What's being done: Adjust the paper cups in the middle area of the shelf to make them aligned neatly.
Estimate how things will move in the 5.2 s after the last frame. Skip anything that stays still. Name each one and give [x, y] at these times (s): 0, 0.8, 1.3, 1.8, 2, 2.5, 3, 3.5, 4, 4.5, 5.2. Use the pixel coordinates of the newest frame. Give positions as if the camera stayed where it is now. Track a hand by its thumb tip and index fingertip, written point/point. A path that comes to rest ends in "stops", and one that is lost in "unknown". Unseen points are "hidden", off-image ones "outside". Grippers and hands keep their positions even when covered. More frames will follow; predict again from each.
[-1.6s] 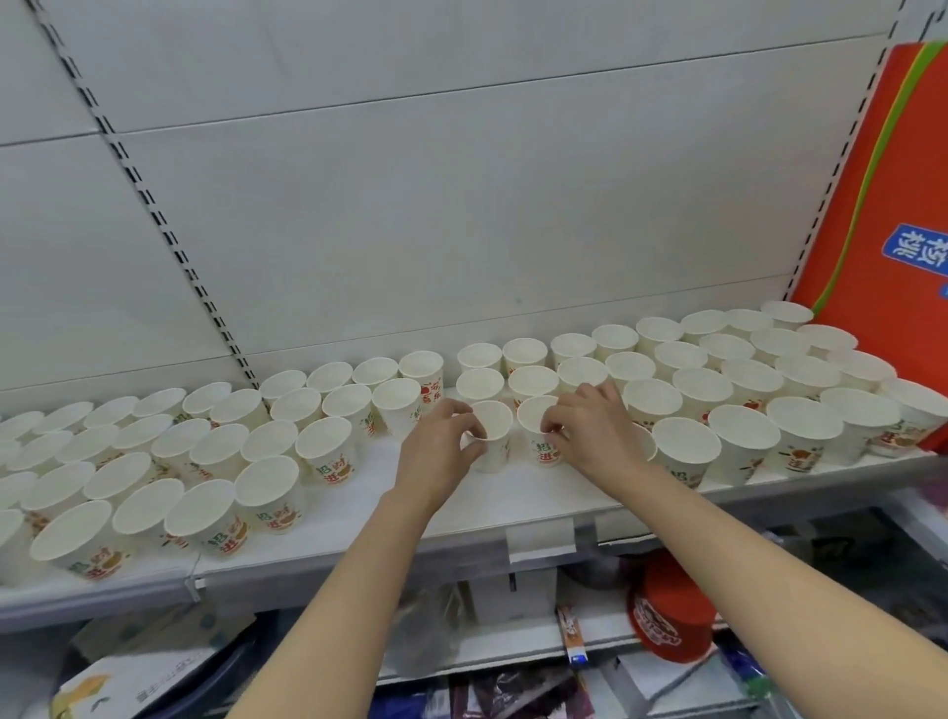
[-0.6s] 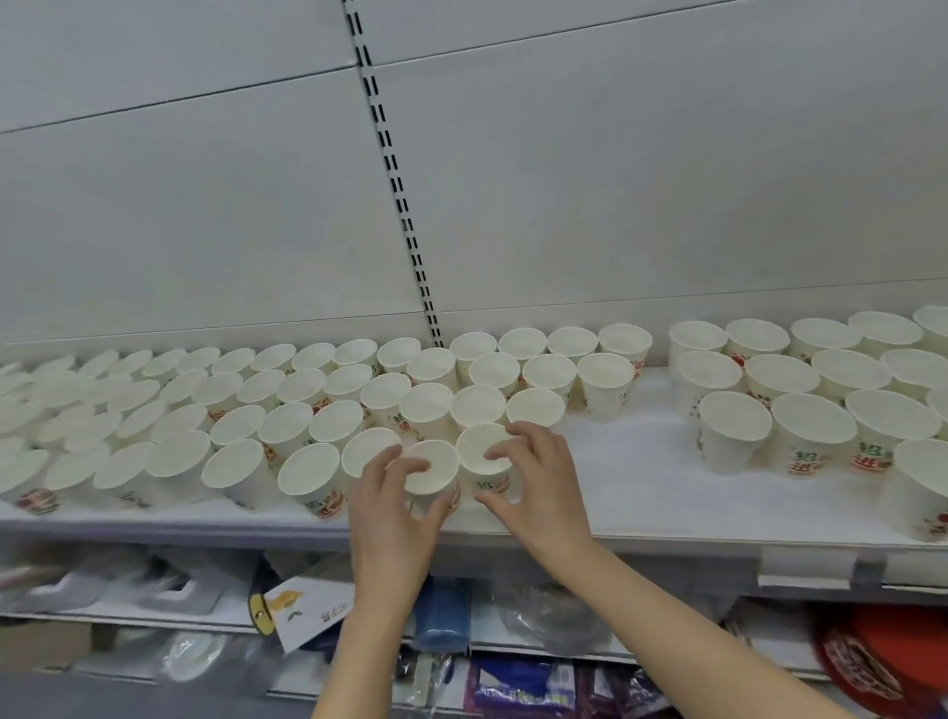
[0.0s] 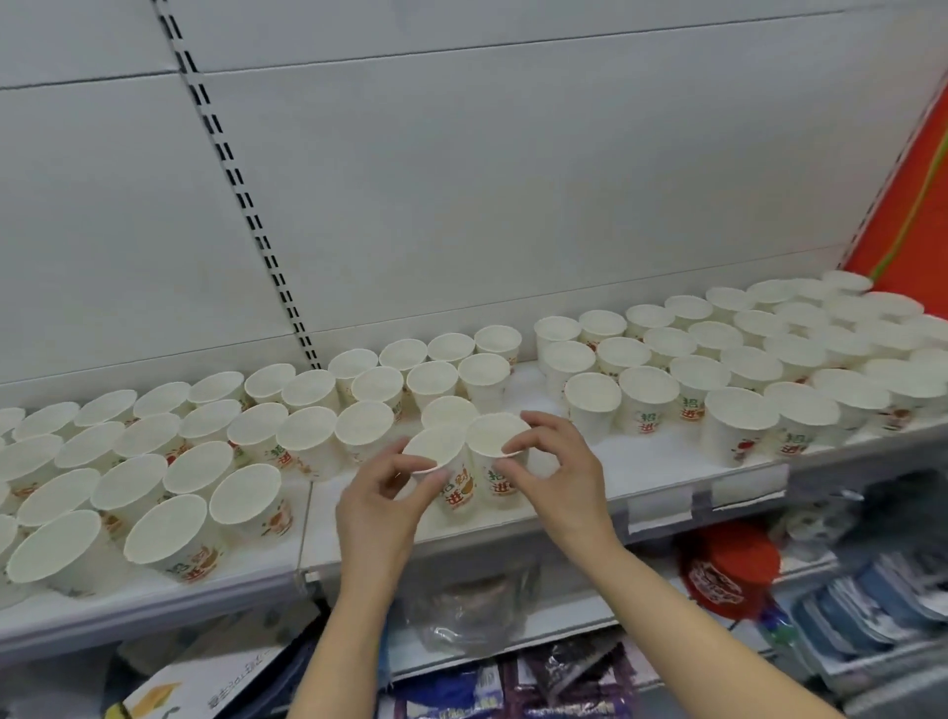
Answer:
white printed paper cup: [441, 464] [627, 443] stops
white printed paper cup: [498, 451] [690, 429] [692, 430] stops
white printed paper cup: [450, 351] [450, 351] [450, 351] [450, 351] [450, 351] [462, 347] [476, 345] [480, 340] [470, 349] stops
white printed paper cup: [484, 379] [484, 379] [484, 379] [484, 379] [484, 379] [484, 379] [484, 379] [484, 379] [495, 387] [527, 379] [531, 373]
white printed paper cup: [432, 384] [432, 384] [432, 384] [432, 384] [432, 384] [432, 384] [432, 384] [441, 381] [449, 378] [489, 388] [480, 383]
white printed paper cup: [449, 414] [449, 414] [449, 414] [449, 414] [449, 414] [449, 414] [449, 414] [449, 414] [449, 414] [449, 414] [472, 427]
left hand: [449, 471]/[436, 467] [642, 455]/[628, 450] [641, 454]/[635, 445] [578, 430]/[572, 410] [477, 381]/[483, 375] [461, 342]/[457, 348] [471, 339]/[462, 347] [495, 345]/[476, 353] [458, 386]/[442, 390] [490, 391]/[484, 393] [471, 416]/[465, 415]
right hand: [494, 464]/[506, 454] [684, 447]/[700, 442] [685, 453]/[703, 449] [677, 415]/[678, 402] [605, 369]/[605, 365] [514, 348]/[500, 344] [547, 363]/[535, 359] [520, 344]/[509, 339] [513, 374]/[509, 373] [544, 381]/[542, 381] [524, 385]/[520, 367]

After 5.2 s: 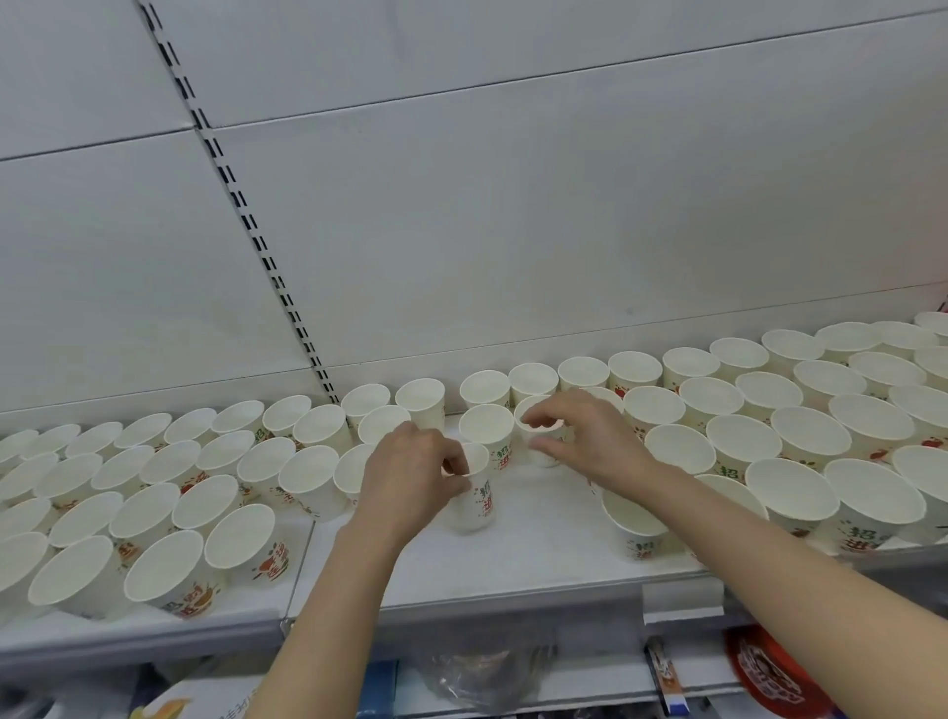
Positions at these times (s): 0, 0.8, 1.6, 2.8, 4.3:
white printed paper cup: [470, 483] [547, 493] [543, 480] stops
white printed paper cup: [355, 473] [381, 479] [493, 482] [483, 485] [483, 485]
left hand: [469, 472]/[463, 470] [371, 493]/[372, 490] [476, 497]/[475, 489] [457, 390]/[460, 391] [486, 436]/[467, 412]
right hand: [530, 441]/[526, 420] [561, 483]/[559, 477] [544, 485]/[536, 485] [545, 390]/[541, 403] [545, 437]/[545, 429]

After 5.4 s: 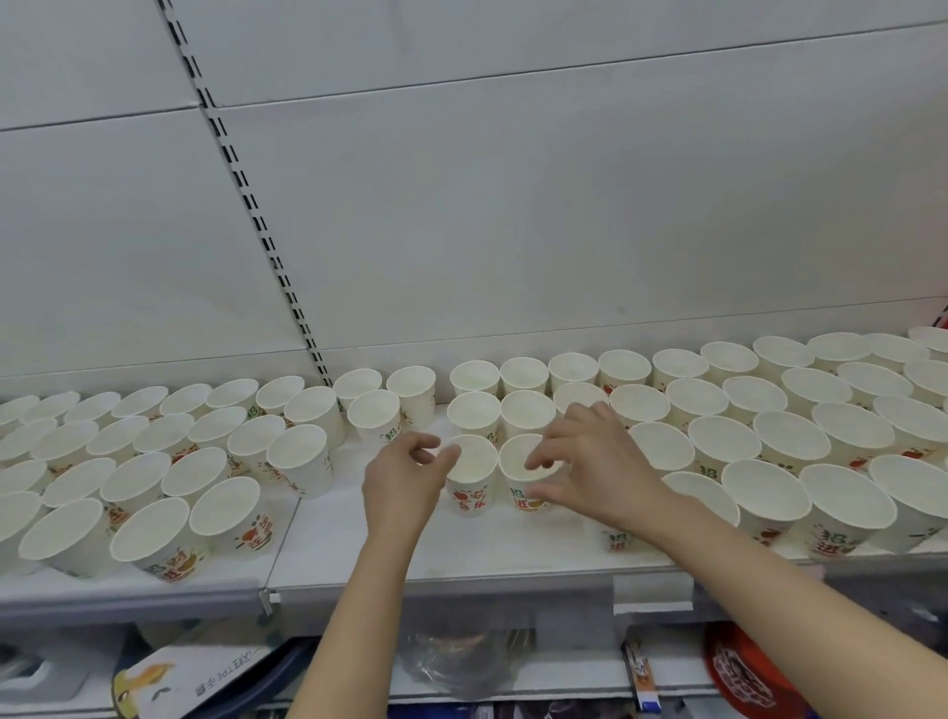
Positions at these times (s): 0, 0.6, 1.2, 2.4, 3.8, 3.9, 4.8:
white printed paper cup: [527, 471] [524, 475] [536, 453] stops
white printed paper cup: [157, 540] [157, 540] [160, 537] [449, 507] [476, 516] stops
white printed paper cup: [231, 514] [231, 514] [227, 516] [515, 520] [537, 529] hidden hidden
white printed paper cup: [375, 418] [375, 418] [375, 418] [375, 418] [375, 418] [375, 418] [371, 452]
left hand: [455, 443]/[442, 441] [359, 453]/[352, 437] [202, 553]/[115, 514] [484, 530]/[437, 468] [465, 529]/[415, 462] [399, 491]/[366, 445] [366, 456]/[366, 451]
right hand: [524, 491]/[533, 473] [500, 466]/[504, 462] [234, 550]/[253, 469] [481, 533]/[547, 474] [517, 516]/[523, 497] [493, 492]/[495, 475] [428, 391]/[425, 391]

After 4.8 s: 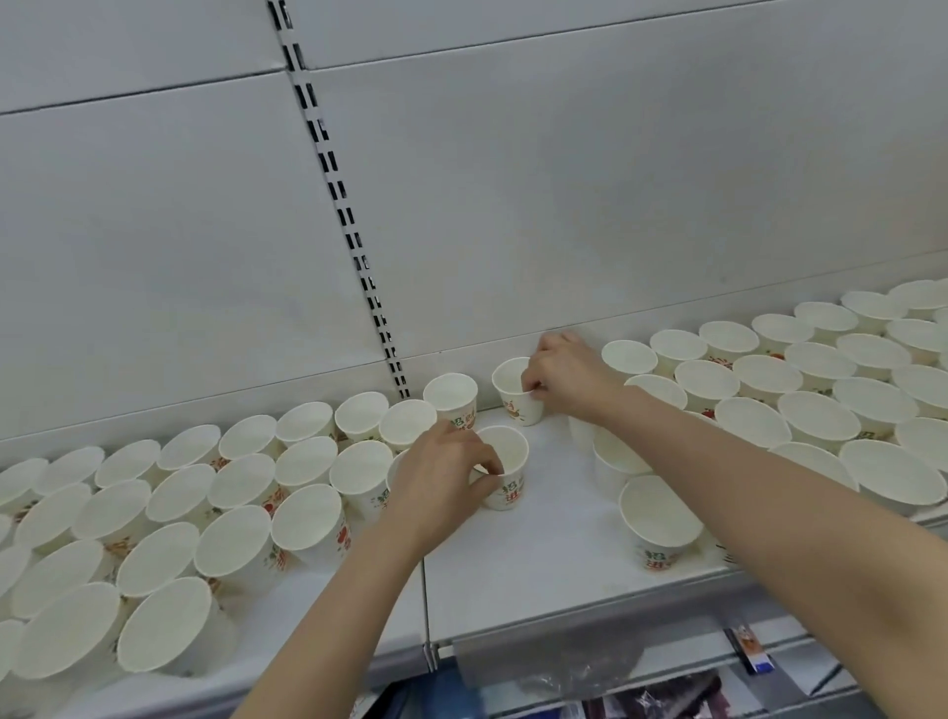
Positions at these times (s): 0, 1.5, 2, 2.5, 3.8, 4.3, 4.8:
white printed paper cup: [501, 465] [547, 470] [531, 454] [539, 432] [545, 426] stops
white printed paper cup: [400, 474] [400, 474] [466, 463] [489, 448] [480, 437] stops
white printed paper cup: [407, 426] [407, 426] [407, 426] [407, 426] [385, 461] [551, 500] [563, 490]
white printed paper cup: [361, 476] [361, 476] [361, 476] [361, 476] [304, 526] [475, 520] [505, 515]
left hand: [503, 471]/[500, 466] [447, 406]/[449, 404] [462, 475]/[464, 470] [494, 463]/[497, 439] [330, 494]/[330, 495] [471, 512]/[474, 513] [501, 513]/[500, 504]
right hand: [533, 389]/[527, 389] [526, 384]/[528, 384] [548, 455]/[546, 456] [552, 455]/[543, 431] [404, 440]/[395, 442] [563, 502]/[559, 504] [566, 498]/[570, 498]

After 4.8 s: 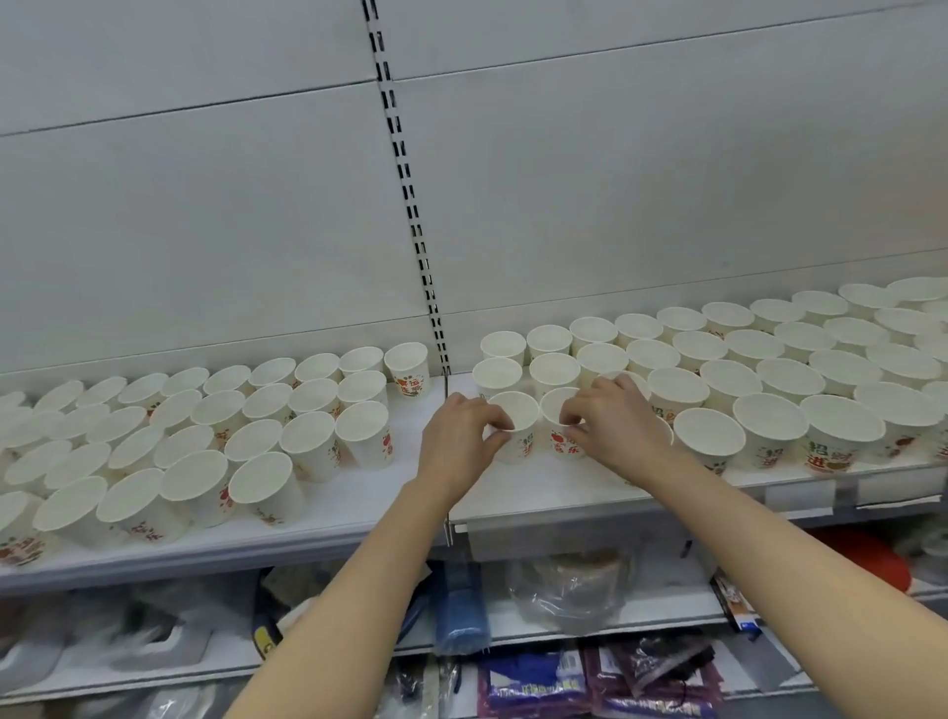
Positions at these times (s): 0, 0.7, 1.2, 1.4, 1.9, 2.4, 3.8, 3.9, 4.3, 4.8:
white printed paper cup: [407, 366] [407, 366] [411, 364] [434, 367] [449, 356] [457, 351] stops
white printed paper cup: [361, 362] [361, 362] [383, 356] [404, 366] [414, 364] stops
white printed paper cup: [361, 390] [361, 390] [361, 390] [364, 388] [370, 384] [376, 380] [404, 397] stops
white printed paper cup: [364, 433] [364, 433] [364, 433] [364, 433] [364, 433] [381, 431] [451, 392] stops
white printed paper cup: [267, 488] [267, 488] [267, 488] [267, 488] [267, 488] [267, 488] [267, 488] [267, 488] [272, 486] [275, 470]
white printed paper cup: [310, 443] [310, 443] [310, 443] [310, 443] [310, 443] [310, 443] [310, 443] [310, 443] [310, 443] [340, 448]
left hand: [511, 428]/[510, 422] [347, 366]/[356, 365] [380, 359]/[376, 360] [399, 355]/[400, 360] [401, 358]/[403, 354] [376, 391]/[372, 395] [380, 412]/[381, 395] [343, 433]/[340, 416] [266, 508]/[262, 499] [271, 479]/[272, 476]
right hand: [563, 421]/[567, 422] [449, 376]/[447, 380] [421, 372]/[416, 373] [449, 368]/[442, 368] [446, 366]/[442, 359] [399, 439]/[399, 435] [443, 394]/[440, 383] [427, 402]/[425, 390] [338, 456]/[334, 438] [352, 458]/[357, 453]

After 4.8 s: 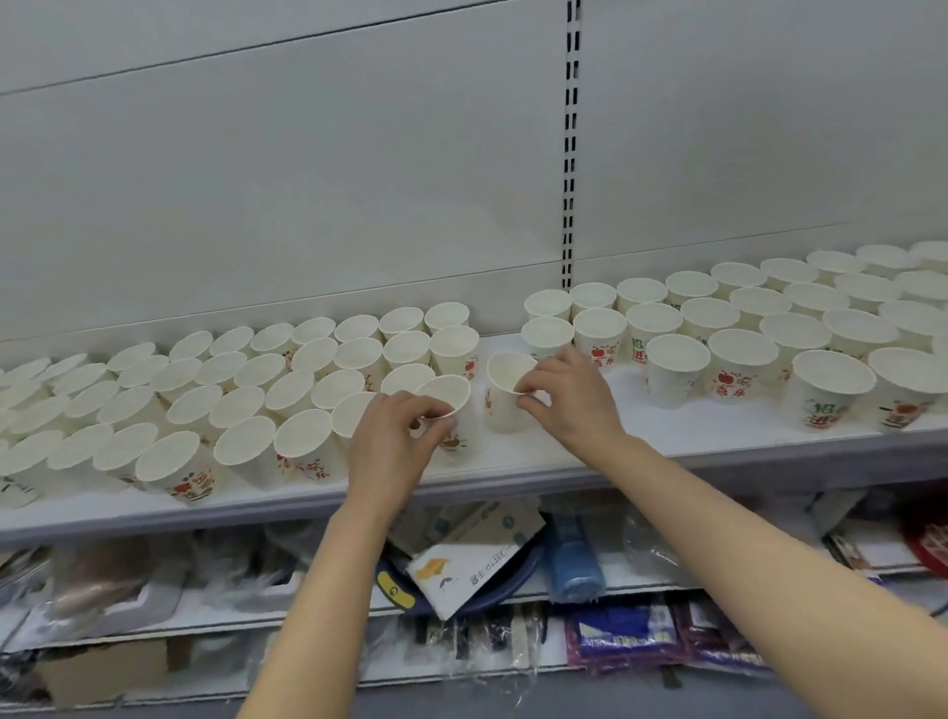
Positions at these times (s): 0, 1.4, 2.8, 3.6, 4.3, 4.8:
white printed paper cup: [447, 411] [685, 416] [708, 411] [701, 405] stops
white printed paper cup: [510, 390] [760, 407] [776, 408] [788, 401] stops
white printed paper cup: [406, 383] [406, 383] [406, 383] [406, 383] [401, 375] [545, 386]
white printed paper cup: [455, 350] [455, 350] [455, 350] [455, 350] [456, 357] [608, 367]
left hand: [452, 417]/[453, 414] [685, 430]/[678, 419] [722, 417]/[718, 407] [467, 426]/[454, 409] [398, 390]/[396, 392] [541, 388]/[541, 389]
right hand: [518, 401]/[523, 396] [779, 428]/[778, 422] [776, 418]/[784, 415] [617, 463]/[613, 447] [470, 369]/[466, 364] [598, 391]/[605, 385]

